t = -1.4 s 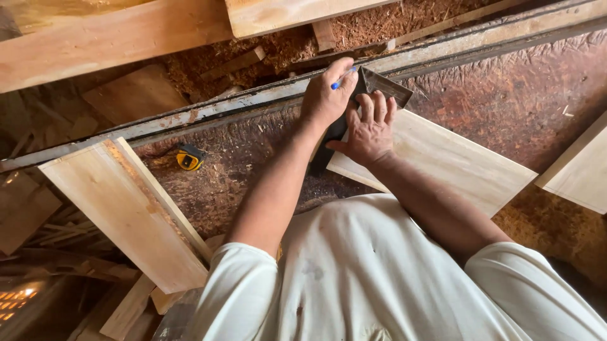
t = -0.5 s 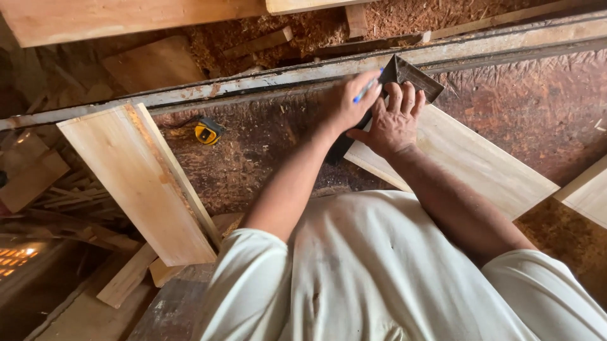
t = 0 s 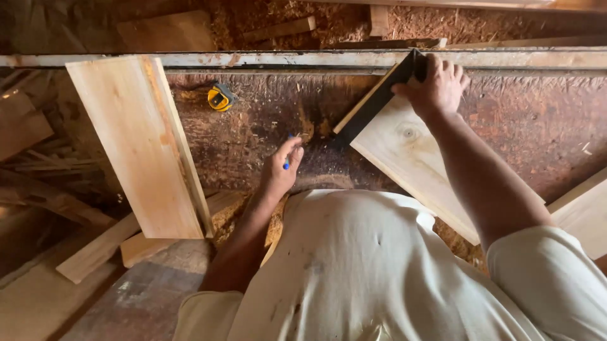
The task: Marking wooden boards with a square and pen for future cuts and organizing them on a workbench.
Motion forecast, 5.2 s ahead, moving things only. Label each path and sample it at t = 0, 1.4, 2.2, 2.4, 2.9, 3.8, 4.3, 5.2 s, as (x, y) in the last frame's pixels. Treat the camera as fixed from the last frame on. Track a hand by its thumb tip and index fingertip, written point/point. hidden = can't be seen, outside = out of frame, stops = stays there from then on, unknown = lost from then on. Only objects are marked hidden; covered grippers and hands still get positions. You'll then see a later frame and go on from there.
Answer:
blue ballpoint pen: (288, 152) (220, 242) (103, 200) (96, 151) (296, 99) (279, 104) (306, 146) (331, 169)
black metal try square: (379, 98) (274, 135) (274, 135) (274, 135) (271, 127) (230, 146) stops
pale board with a round knot: (441, 161) (319, 201) (135, 159) stops
orange-toned wooden board: outside outside outside outside outside (430, 139) (417, 134) (435, 154)
long pale wooden board: (586, 216) (586, 216) (586, 216) (586, 216) (586, 216) (586, 216) (586, 216) outside
left hand: (300, 151)/(300, 141) (249, 255)/(219, 239) (105, 192)/(104, 194) (93, 140)/(86, 134) (315, 111)/(311, 88) (301, 109)/(295, 91) (328, 148)/(310, 130) (357, 169)/(326, 154)
right hand: (397, 88)/(430, 57) (303, 213)/(341, 196) (383, 188)/(397, 174) (407, 178)/(416, 169) outside (462, 213)/(480, 207) (558, 188)/(587, 185) outside

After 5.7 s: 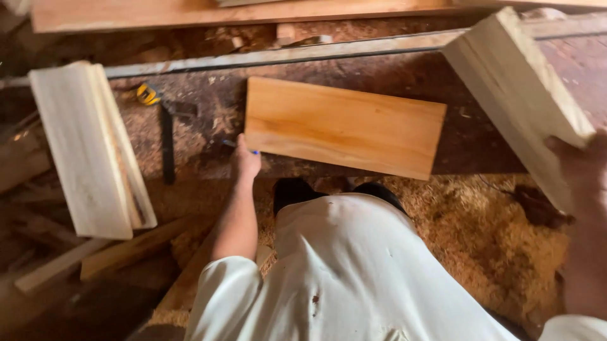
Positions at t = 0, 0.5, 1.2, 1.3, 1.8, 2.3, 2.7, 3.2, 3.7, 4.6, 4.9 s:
blue ballpoint pen: (241, 148) (215, 147) (218, 140) (221, 138) hidden hidden hidden hidden (228, 129) (227, 118) (217, 127)
long pale wooden board: (526, 109) (404, 143) (344, 162) (347, 162) (333, 153) (328, 148) (329, 148) (347, 157) (343, 158) (346, 157) (352, 160)
left hand: (255, 152)/(243, 134) (225, 147)/(222, 136) (224, 150)/(239, 138) (226, 147)/(241, 138) (247, 140)/(243, 134) (246, 139)/(241, 138) (244, 138)/(239, 135) (245, 136)/(238, 132) (230, 138)/(245, 126) (254, 146)/(261, 136) (266, 153)/(267, 139)
right hand: (548, 138)/(582, 134) (432, 175)/(454, 191) (335, 173)/(352, 164) (330, 174)/(352, 168) (329, 172)/(352, 164) (346, 160)/(353, 165) (342, 161)/(352, 164) (350, 175)/(357, 167) (344, 177)/(363, 157) (336, 172)/(348, 160) (338, 178)/(348, 169)

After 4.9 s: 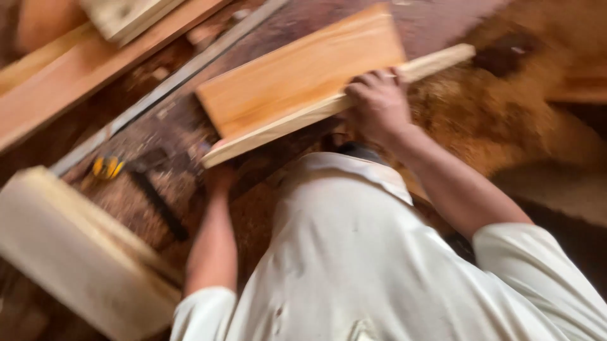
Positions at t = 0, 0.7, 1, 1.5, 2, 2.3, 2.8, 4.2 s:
blue ballpoint pen: (198, 152) (191, 185) (216, 175) (220, 173) (231, 175) (229, 186) (363, 127) (418, 100)
long pale wooden board: (337, 106) (310, 115) (312, 113) (312, 112) (308, 114) (312, 113) (331, 104) (331, 104)
left hand: (255, 156)/(247, 142) (185, 180)/(207, 170) (222, 166)/(224, 161) (225, 163)/(225, 157) (232, 164)/(229, 156) (233, 175)/(235, 172) (376, 124)/(375, 111) (428, 94)/(426, 84)
right hand: (343, 112)/(348, 95) (344, 121)/(346, 85) (354, 121)/(358, 90) (358, 122)/(358, 101) (351, 127)/(352, 106) (356, 121)/(360, 90) (493, 68)/(519, 40) (473, 102)/(483, 81)

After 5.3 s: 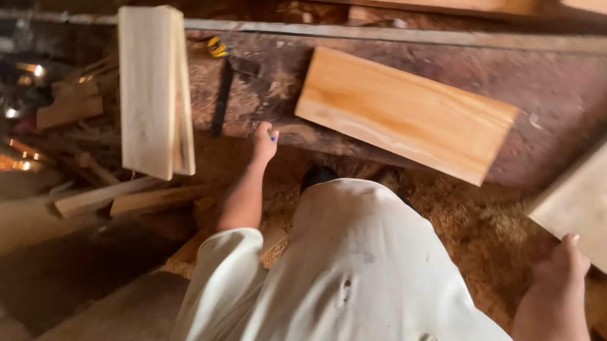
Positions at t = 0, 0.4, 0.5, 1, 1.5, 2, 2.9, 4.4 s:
blue ballpoint pen: (271, 136) (218, 94) (214, 85) (248, 68) (287, 128) (288, 127) (267, 95) (266, 132)
black metal try square: (224, 90) (230, 80) (231, 76) (295, 115) (321, 91) (316, 86) stops
long pale wooden board: (577, 207) (529, 200) stops
left hand: (275, 131)/(272, 127) (230, 96)/(223, 85) (228, 87)/(218, 80) (262, 78)/(257, 74) (295, 130)/(291, 120) (297, 127)/(295, 117) (279, 84)/(279, 87) (273, 131)/(276, 129)
right hand: (574, 232)/(566, 239) (417, 182)/(425, 181) (367, 160)/(374, 154) (271, 123)/(284, 114) (300, 142)/(304, 105) (302, 133)/(294, 103) (308, 133)/(297, 105) (307, 137)/(300, 109)

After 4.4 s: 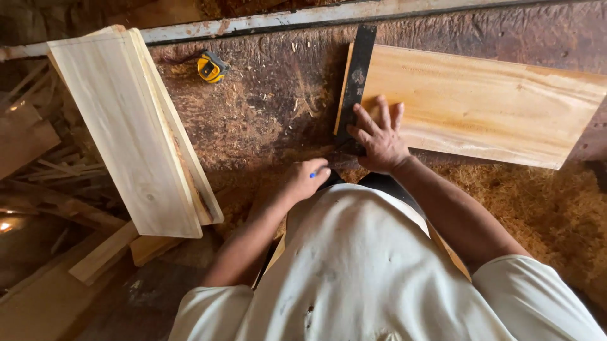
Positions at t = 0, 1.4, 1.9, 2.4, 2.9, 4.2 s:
blue ballpoint pen: (318, 171) (305, 118) (340, 146) (343, 72) (349, 73) (345, 62)
black metal try square: (354, 89) (340, 68) (347, 82) (425, 50) (406, 43) (408, 40)
orange-toned wooden board: (469, 104) (487, 118) (472, 112) stops
left hand: (328, 170)/(327, 163) (326, 110)/(322, 111) (383, 123)/(383, 135) (361, 75)/(356, 67) (361, 80)/(364, 69) (365, 72)/(360, 61)
right hand: (362, 159)/(347, 129) (524, 111)/(537, 127) (373, 151)/(378, 113) (473, 12)/outside (446, 6)/outside (392, 54)/(426, 19)

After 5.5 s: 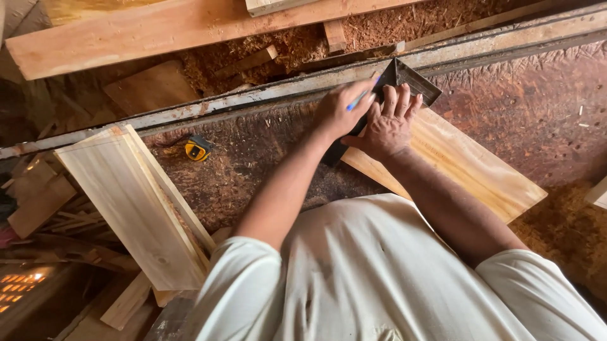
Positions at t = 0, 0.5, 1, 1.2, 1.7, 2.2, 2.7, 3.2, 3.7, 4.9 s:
blue ballpoint pen: (363, 94) (281, 168) (275, 198) (265, 215) (184, 256) (118, 290) (87, 254) (229, 36) outside (281, 176)
black metal try square: (372, 102) (358, 108) (276, 149) (274, 154) stops
orange-toned wooden board: (444, 163) (444, 163) (426, 160) (422, 163) (338, 226) (135, 237) (123, 218) stops
pale board with a dark knot: hidden hidden outside outside outside outside outside outside outside (443, 140)
left hand: (373, 97)/(377, 85) (296, 169)/(294, 159) (287, 204)/(278, 196) (279, 217)/(270, 207) (269, 283)/(275, 282) (110, 278)/(126, 284) (78, 245)/(74, 251) (244, 21)/(232, 14) outside (289, 185)/(291, 162)
right hand: (341, 142)/(376, 99) (378, 97)/(398, 69) (403, 177)/(439, 155) (427, 171)/(449, 171) (307, 242)/(324, 230) (305, 243)/(303, 222) (389, 193)/(398, 178) (438, 19)/(451, 7) outside (534, 155)/(560, 162)

